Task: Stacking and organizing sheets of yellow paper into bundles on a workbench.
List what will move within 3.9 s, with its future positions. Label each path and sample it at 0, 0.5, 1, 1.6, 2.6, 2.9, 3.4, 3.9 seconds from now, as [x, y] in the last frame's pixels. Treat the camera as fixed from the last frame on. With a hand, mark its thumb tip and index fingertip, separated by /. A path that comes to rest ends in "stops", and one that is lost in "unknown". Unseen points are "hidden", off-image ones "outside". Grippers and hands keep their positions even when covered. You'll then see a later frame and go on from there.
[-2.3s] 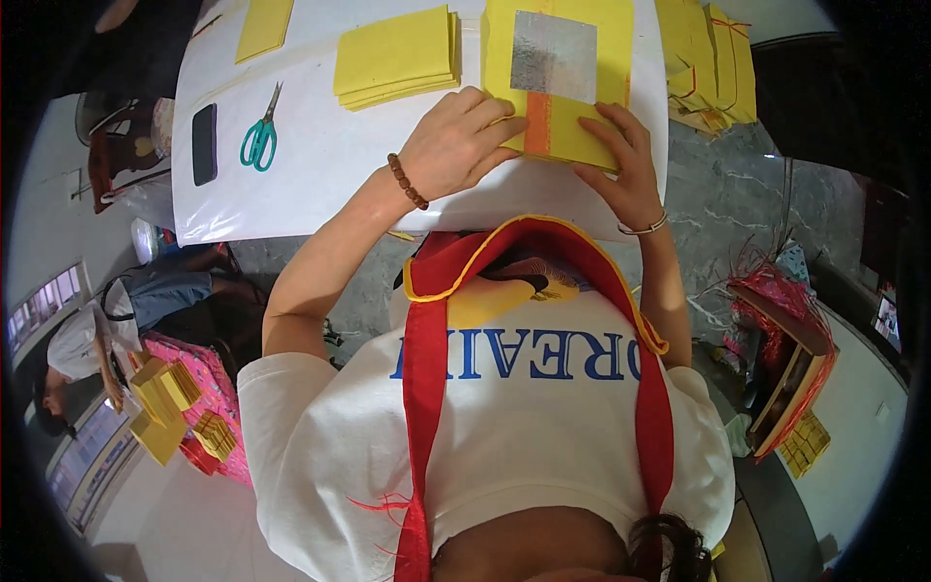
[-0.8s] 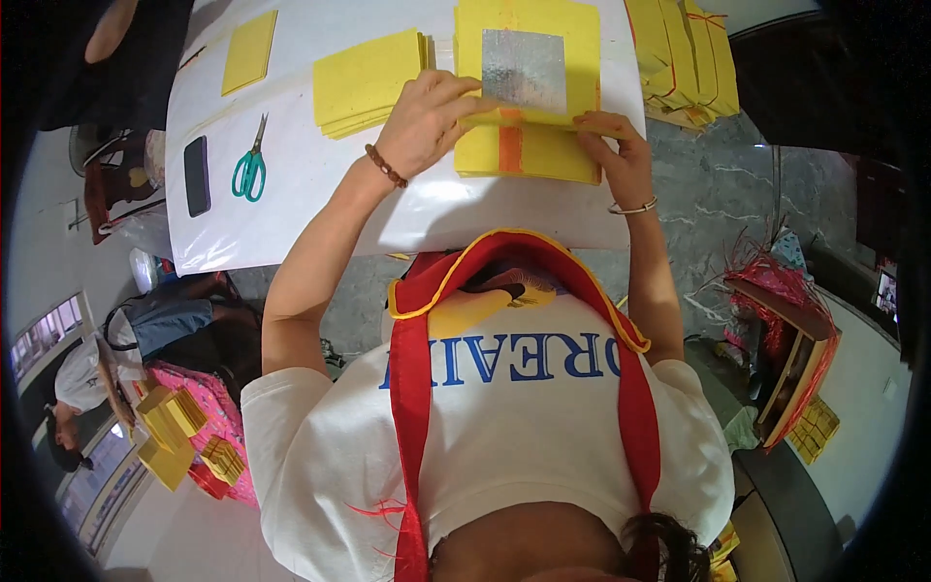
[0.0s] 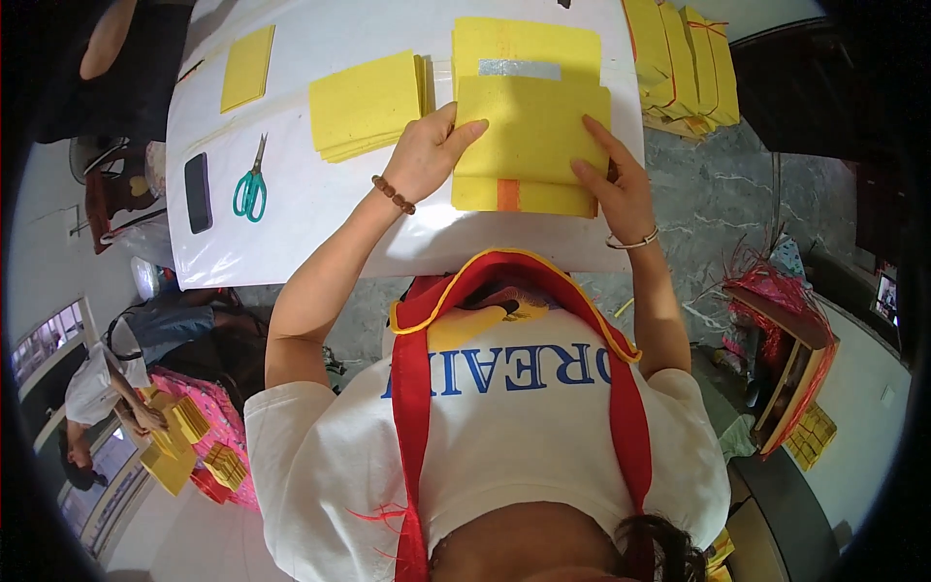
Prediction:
yellow paper sheets with silver foil: [531, 129] [527, 128] [528, 128] [528, 129] [378, 98] [377, 101] [365, 99] [365, 99]
left hand: [479, 126]/[466, 133] [483, 115]/[459, 125] [531, 211]/[548, 145] [514, 196]/[544, 143] [385, 140]/[388, 103] [396, 146]/[388, 104] [481, 192]/[487, 155] [473, 173]/[491, 158]
right hand: [573, 164]/[585, 119] [570, 157]/[582, 119] [568, 157]/[578, 120] [551, 198]/[557, 157] [553, 211]/[569, 158] [554, 210]/[567, 156] [574, 190]/[573, 161] [581, 192]/[583, 149]

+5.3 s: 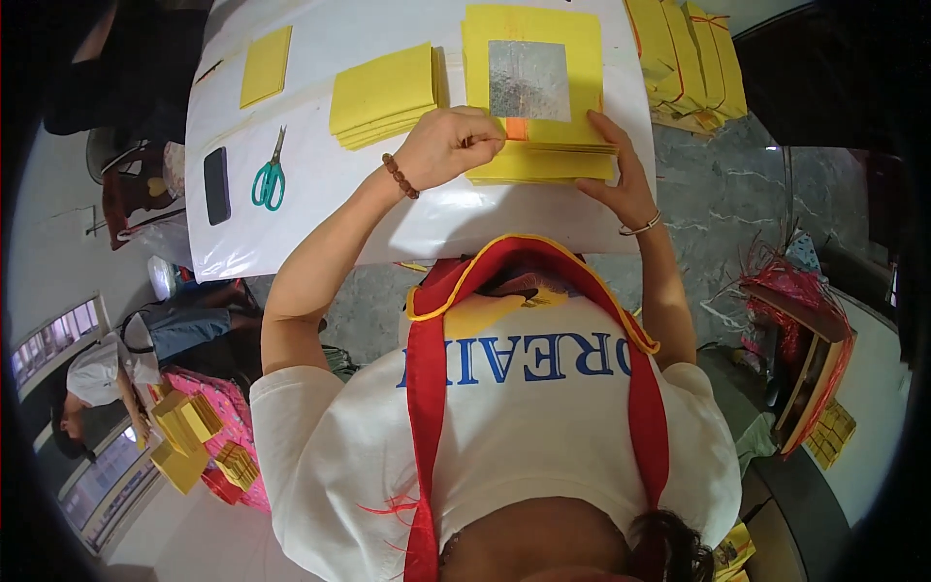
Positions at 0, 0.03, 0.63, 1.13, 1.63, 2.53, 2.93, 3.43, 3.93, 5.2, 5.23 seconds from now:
yellow paper sheets with silver foil: [534, 84] [534, 85] [534, 83] [536, 80] [533, 116] [528, 90] [532, 87] [539, 92] [540, 96] [525, 89] [524, 89]
left hand: [494, 147]/[489, 146] [494, 146]/[489, 147] [492, 141]/[491, 145] [489, 135]/[504, 92] [483, 163]/[495, 148] [484, 99]/[476, 90] [479, 98]/[457, 78] [546, 124]/[538, 89] [548, 134]/[543, 91] [526, 137]/[533, 103] [526, 137]/[532, 103]
right hand: [575, 185]/[591, 119] [576, 186]/[591, 119] [603, 167]/[595, 115] [598, 134]/[592, 115] [588, 170]/[582, 148] [573, 101]/[574, 81] [576, 103]/[577, 83] [579, 106]/[580, 86] [580, 117]/[579, 96] [571, 100]/[572, 82] [570, 100]/[571, 82]

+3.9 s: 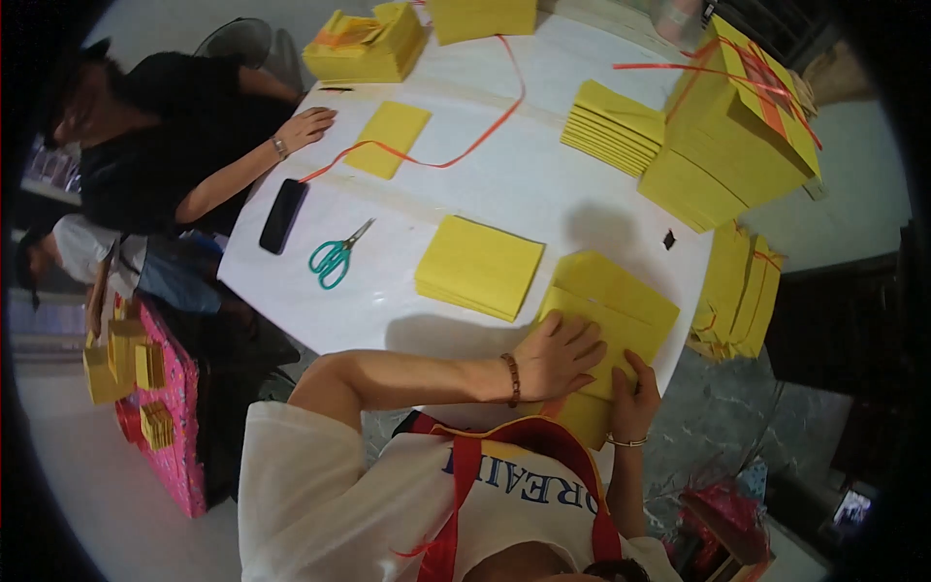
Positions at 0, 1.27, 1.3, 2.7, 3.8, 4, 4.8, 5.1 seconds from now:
yellow paper sheets with silver foil: [598, 349] [592, 348] [591, 348] [593, 354] [484, 264] [484, 263] [491, 253] [491, 258]
left hand: [585, 381]/[603, 346] [568, 381]/[590, 360] [568, 381]/[589, 360] [540, 361]/[574, 358] [462, 283]/[488, 264] [470, 293]/[483, 263] [487, 290]/[489, 254] [518, 330]/[530, 297]
right hand: [617, 374]/[627, 354] [618, 361]/[628, 343] [618, 361]/[628, 343] [600, 378]/[605, 353] [651, 395]/[655, 381] [649, 396]/[652, 383] [609, 398]/[619, 384] [607, 397]/[614, 385]

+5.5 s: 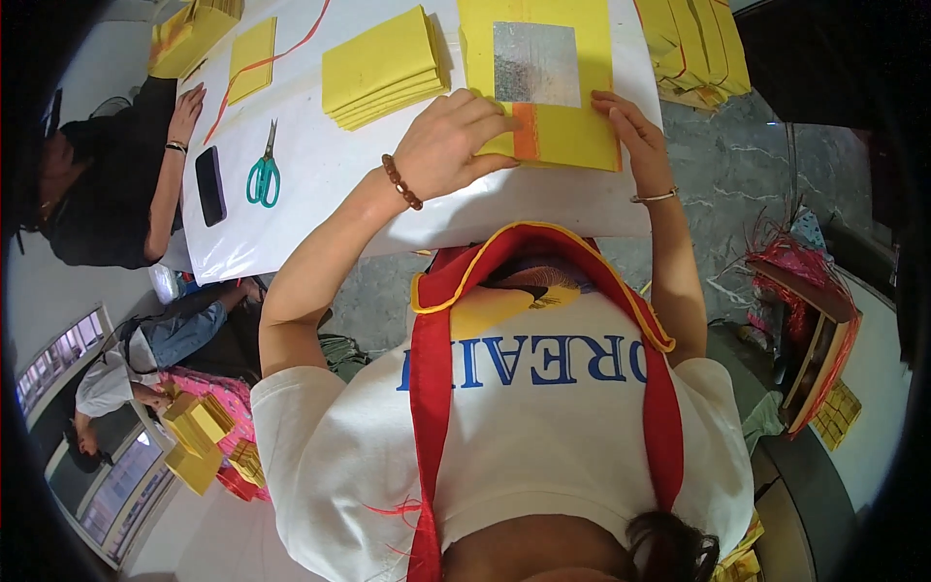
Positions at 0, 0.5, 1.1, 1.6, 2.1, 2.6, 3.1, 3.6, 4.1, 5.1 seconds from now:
yellow paper sheets with silver foil: [538, 74] [537, 71] [536, 69] [536, 64] [539, 102] [535, 91] [536, 86] [536, 85] [532, 80] [374, 65]
left hand: [507, 160]/[513, 126] [503, 135]/[495, 131] [498, 117]/[494, 125] [469, 108]/[497, 77] [479, 137]/[483, 123] [477, 104]/[457, 69] [489, 94]/[482, 58] [543, 170]/[560, 116] [531, 119]/[557, 84] [407, 100]/[389, 67]
right hand: [610, 112]/[594, 102] [615, 103]/[594, 95] [595, 137]/[592, 99] [602, 123]/[602, 90] [590, 148]/[587, 124] [580, 114]/[586, 83] [584, 109]/[592, 80] [568, 153]/[580, 104] [630, 124]/[643, 86] [603, 137]/[604, 112]

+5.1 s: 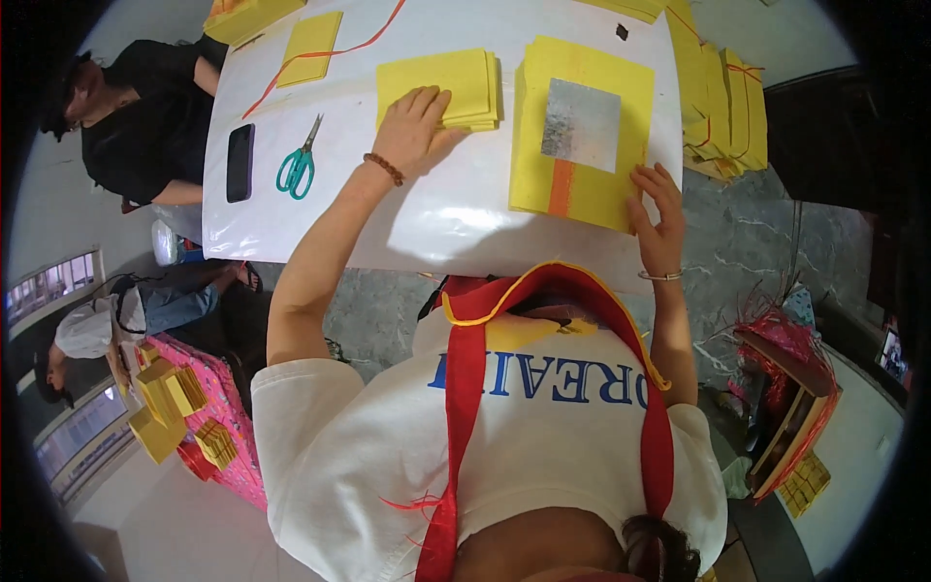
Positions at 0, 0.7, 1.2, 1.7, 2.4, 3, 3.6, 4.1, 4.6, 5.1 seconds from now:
yellow paper sheets with silver foil: [580, 132] [581, 132] [582, 126] [582, 126] [581, 126] [585, 164] [582, 135] stops
left hand: [455, 128]/[445, 92] [541, 207]/[553, 178] [544, 178]/[538, 179] [544, 173]/[540, 179] [543, 179]/[545, 174] [514, 195]/[549, 185] [534, 127]/[512, 143] [532, 130]/[518, 123] [579, 211]/[591, 152] [584, 174]/[605, 143]
right hand: [628, 200]/[633, 178] [625, 195]/[621, 178] [657, 182]/[627, 174] [665, 185]/[631, 167] [623, 192]/[627, 173] [617, 215]/[618, 192] [616, 160]/[631, 129] [613, 156]/[628, 127] [609, 183]/[625, 144] [668, 168]/[663, 145]

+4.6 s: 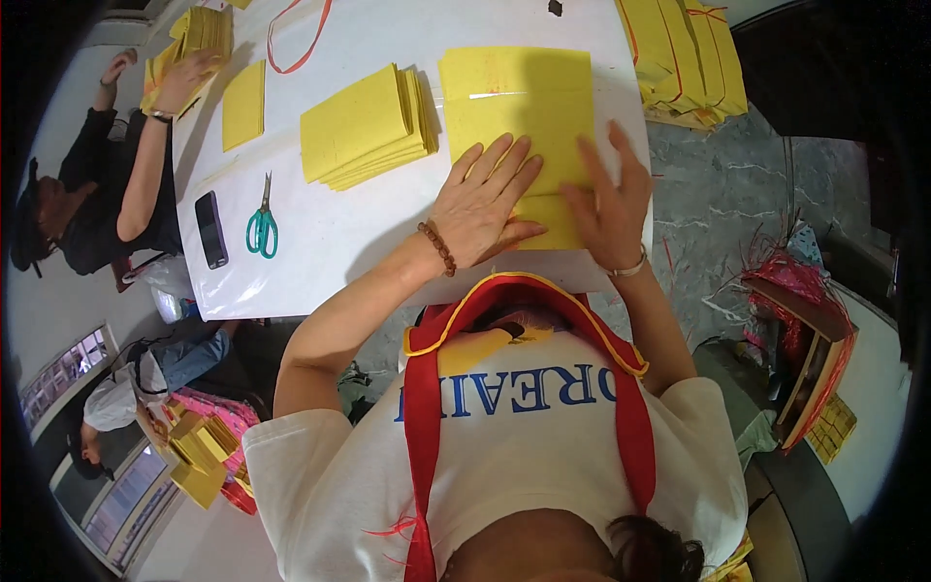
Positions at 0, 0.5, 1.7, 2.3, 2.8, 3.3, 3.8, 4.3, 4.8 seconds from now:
yellow paper sheets with silver foil: [521, 145] [524, 138] [357, 126] stops
left hand: [534, 226]/[536, 160] [535, 181]/[553, 143] [382, 153]/[378, 125] [494, 231]/[500, 207] [492, 234]/[497, 204] [487, 219]/[502, 198] [485, 225]/[505, 201] [491, 238]/[506, 202] [499, 233]/[510, 192]
right hand: [561, 190]/[572, 144] [626, 160]/[618, 132] [573, 189]/[570, 170] [576, 183]/[567, 172] [620, 180]/[579, 151] [600, 181]/[566, 147] [589, 189]/[563, 151] unknown

